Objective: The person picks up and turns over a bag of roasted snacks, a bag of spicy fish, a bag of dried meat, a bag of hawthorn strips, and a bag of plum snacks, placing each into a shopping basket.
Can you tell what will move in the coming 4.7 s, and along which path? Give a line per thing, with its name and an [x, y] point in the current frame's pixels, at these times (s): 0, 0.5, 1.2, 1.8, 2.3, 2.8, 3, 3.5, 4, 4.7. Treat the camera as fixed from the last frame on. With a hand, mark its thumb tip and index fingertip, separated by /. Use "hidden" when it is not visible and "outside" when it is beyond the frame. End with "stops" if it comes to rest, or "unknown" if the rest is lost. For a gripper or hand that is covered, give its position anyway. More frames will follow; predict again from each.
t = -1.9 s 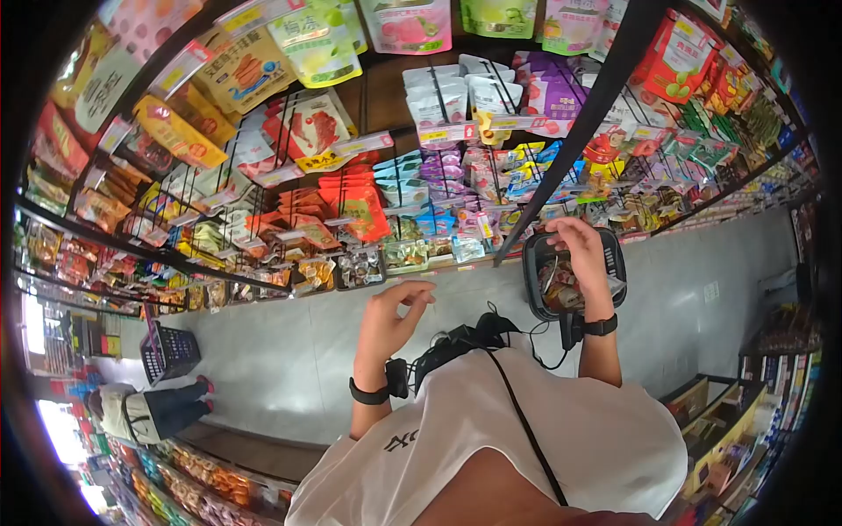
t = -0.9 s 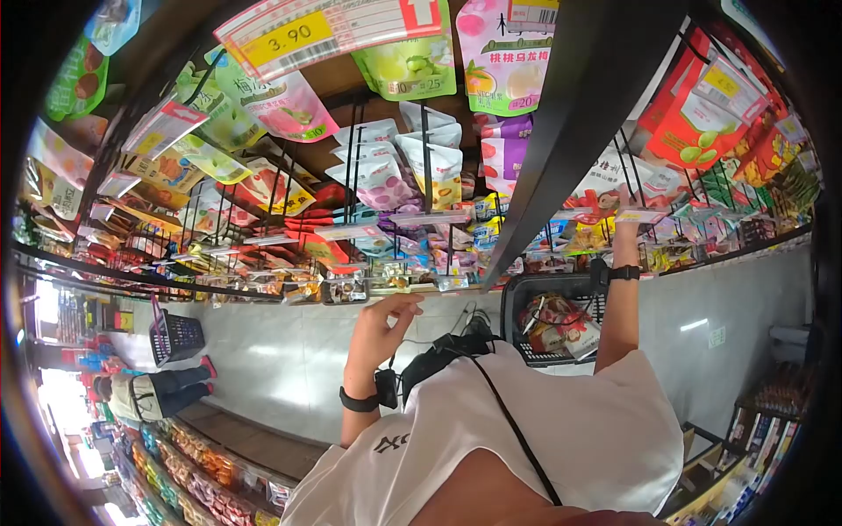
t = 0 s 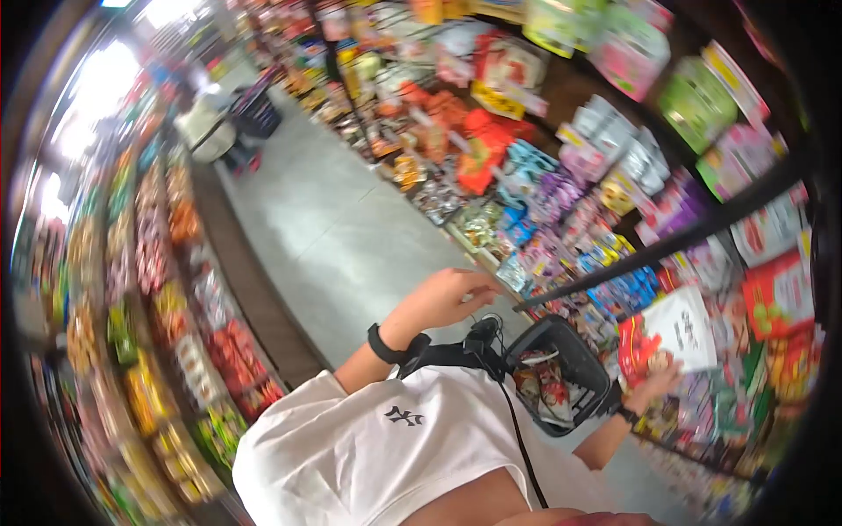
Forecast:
white and red hawthorn snack bag with a cartoon figure: [667, 337] [606, 354] [548, 460] outside outside outside outside outside outside outside
left hand: [489, 298]/[499, 292] [429, 372]/[441, 364] [515, 453]/[480, 454] outside/[468, 525] outside outside outside outside/[616, 521] outside outside/[522, 515]
right hand: [683, 360]/[675, 358] [640, 370]/[643, 360] [584, 408]/[579, 389] [471, 523]/[489, 482] outside/[473, 522] outside/[576, 516] [631, 516]/[623, 504] [648, 516]/[645, 503] outside/[611, 516] [582, 520]/[575, 504]

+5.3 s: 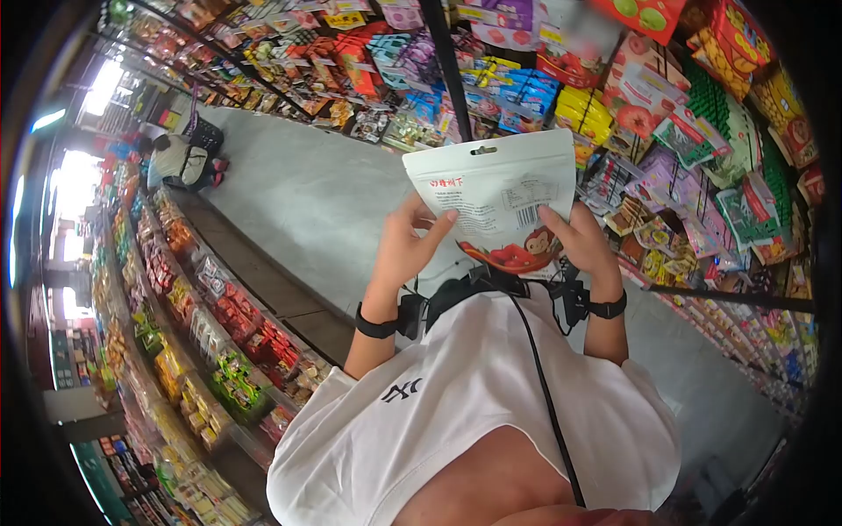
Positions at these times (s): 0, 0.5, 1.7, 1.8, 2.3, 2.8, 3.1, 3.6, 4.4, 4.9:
white and red hawthorn snack bag with a cartoon figure: [497, 201] [518, 198] [514, 211] [515, 213] [513, 229] [506, 261] [503, 267] [501, 267] [499, 236] [499, 236]
left hand: [454, 215]/[449, 196] [479, 189]/[474, 172] [477, 189]/[465, 194] [478, 186]/[466, 191] [487, 200]/[475, 194] [483, 248]/[483, 247] [481, 260]/[480, 260] [480, 267]/[486, 268] [487, 169]/[497, 167] [188, 453]/[117, 448]
right hand: [541, 207]/[532, 204] [563, 198]/[554, 193] [554, 210]/[553, 204] [554, 213]/[553, 206] [542, 219]/[541, 217] [521, 268]/[516, 263] [526, 274]/[521, 270] [523, 277]/[524, 274] [581, 263]/[580, 269] [537, 221]/[538, 224]

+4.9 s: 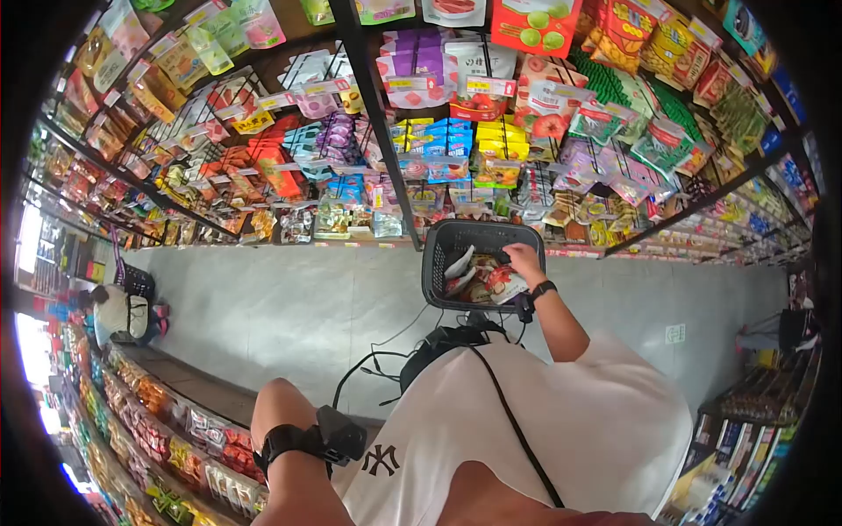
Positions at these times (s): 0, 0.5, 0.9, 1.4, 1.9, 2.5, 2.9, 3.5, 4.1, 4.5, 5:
peach-colored hawthorn strip bag with red fruit pictures: [547, 105] [547, 105] [547, 105] [547, 105] [547, 105] [544, 110] [540, 129] [548, 221] [612, 397] [678, 391] [722, 369]
right hand: [506, 248]/[506, 251] [494, 263]/[494, 265] [497, 263]/[499, 264] [495, 236]/[495, 236] [550, 145]/[557, 142] [547, 127]/[549, 129] [549, 146]/[553, 145] [555, 253]/[548, 258] [595, 427]/[594, 418] [606, 419]/[660, 414] [689, 390]/[693, 374]

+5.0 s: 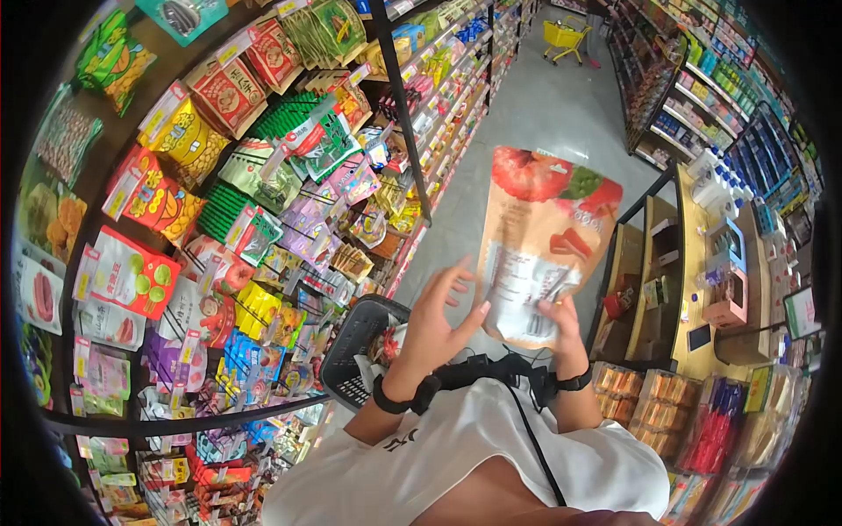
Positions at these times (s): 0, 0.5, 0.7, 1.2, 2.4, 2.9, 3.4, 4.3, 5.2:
peach-colored hawthorn strip bag with red fruit pictures: [542, 245] [572, 156] [558, 138] [476, 105] [454, 93] [466, 151] [485, 301] [303, 315] [245, 350]
left hand: [488, 309]/[472, 260] [560, 207]/[534, 183] [553, 192]/[526, 171] [490, 155]/[459, 143] [491, 126]/[457, 127] [522, 189]/[472, 188] [543, 304]/[491, 328] [353, 327]/[320, 349] [296, 375]/[266, 377]
right hand: [540, 304]/[532, 275] [586, 197]/[571, 201] [574, 176]/[563, 180] [505, 135]/[496, 141] [473, 112]/[464, 119] [475, 158]/[464, 166] [482, 267]/[473, 278] [341, 296]/[341, 303] [293, 344]/[286, 338]

